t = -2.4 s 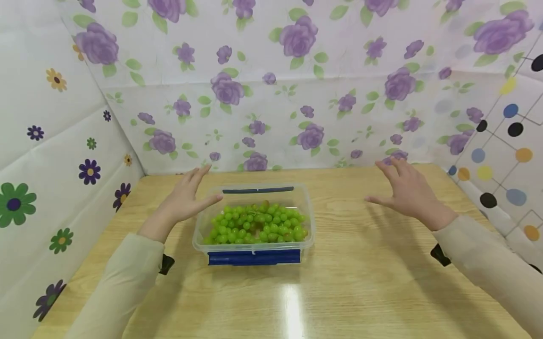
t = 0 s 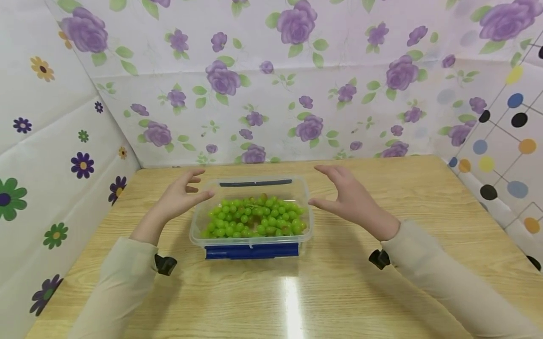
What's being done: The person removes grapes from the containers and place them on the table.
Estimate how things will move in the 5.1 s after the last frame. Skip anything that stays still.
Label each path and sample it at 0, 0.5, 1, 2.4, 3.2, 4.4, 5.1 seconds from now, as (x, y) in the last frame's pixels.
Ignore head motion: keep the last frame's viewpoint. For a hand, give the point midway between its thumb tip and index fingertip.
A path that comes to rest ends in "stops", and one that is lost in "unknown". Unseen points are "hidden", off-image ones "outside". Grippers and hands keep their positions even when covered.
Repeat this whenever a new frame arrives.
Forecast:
bunch of green grapes: (281, 226) (281, 226) (281, 226) (281, 226) (274, 226) (269, 227) (269, 226)
left hand: (209, 179) (207, 185) (206, 187) (202, 197) stops
right hand: (308, 184) (296, 193) (289, 203) (277, 217) (272, 224) stops

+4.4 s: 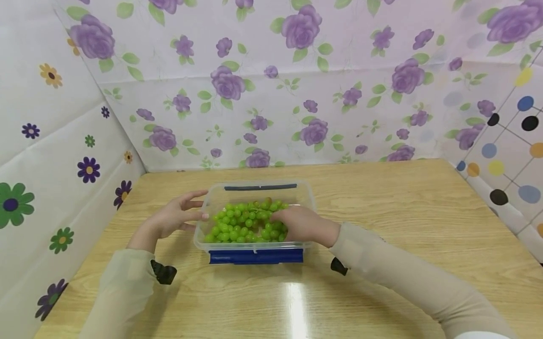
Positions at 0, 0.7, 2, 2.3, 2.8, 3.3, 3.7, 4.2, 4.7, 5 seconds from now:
bunch of green grapes: (274, 232) (274, 231) (276, 230) (276, 229) (276, 226) (277, 221) (278, 218) (281, 213) (283, 206) (287, 200)
right hand: (273, 229) (275, 231) (279, 231) (278, 230) (278, 225) (279, 219) (280, 216) (282, 211) (285, 202) (289, 195)

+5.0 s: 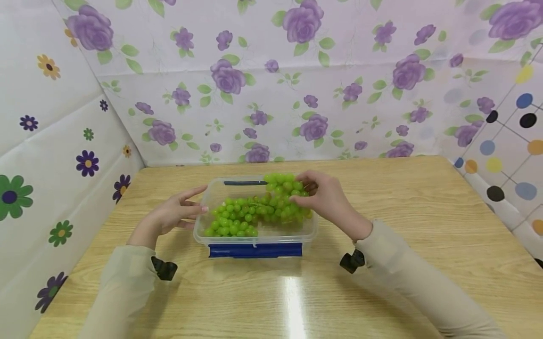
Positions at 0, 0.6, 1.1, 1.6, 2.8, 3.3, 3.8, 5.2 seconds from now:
bunch of green grapes: (288, 195) (297, 183) (309, 179) (319, 176) (328, 182) (331, 182) (333, 182) (328, 192)
right hand: (289, 191) (298, 180) (311, 173) (320, 171) (330, 177) (333, 177) (335, 178) (329, 188)

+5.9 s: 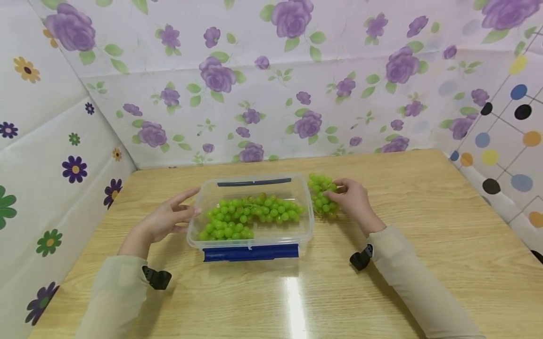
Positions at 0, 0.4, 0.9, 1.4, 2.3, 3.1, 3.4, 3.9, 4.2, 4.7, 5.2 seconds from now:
right hand: (325, 187) (324, 186) (323, 188) (326, 192) (324, 191) (315, 194) (307, 197) (291, 199) (285, 201) (279, 202) (272, 202)

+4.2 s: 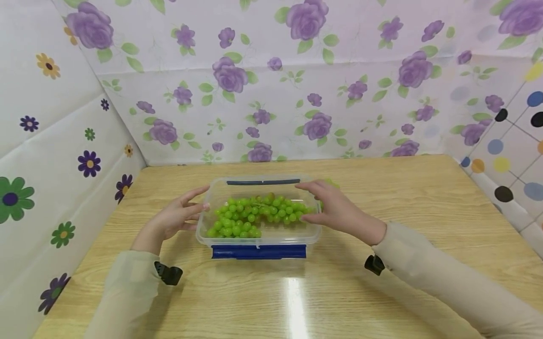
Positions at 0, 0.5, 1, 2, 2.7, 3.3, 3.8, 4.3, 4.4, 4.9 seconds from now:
right hand: (295, 201) (288, 202) (281, 202) (272, 202) (268, 202) (267, 202) (267, 201) (268, 207) stops

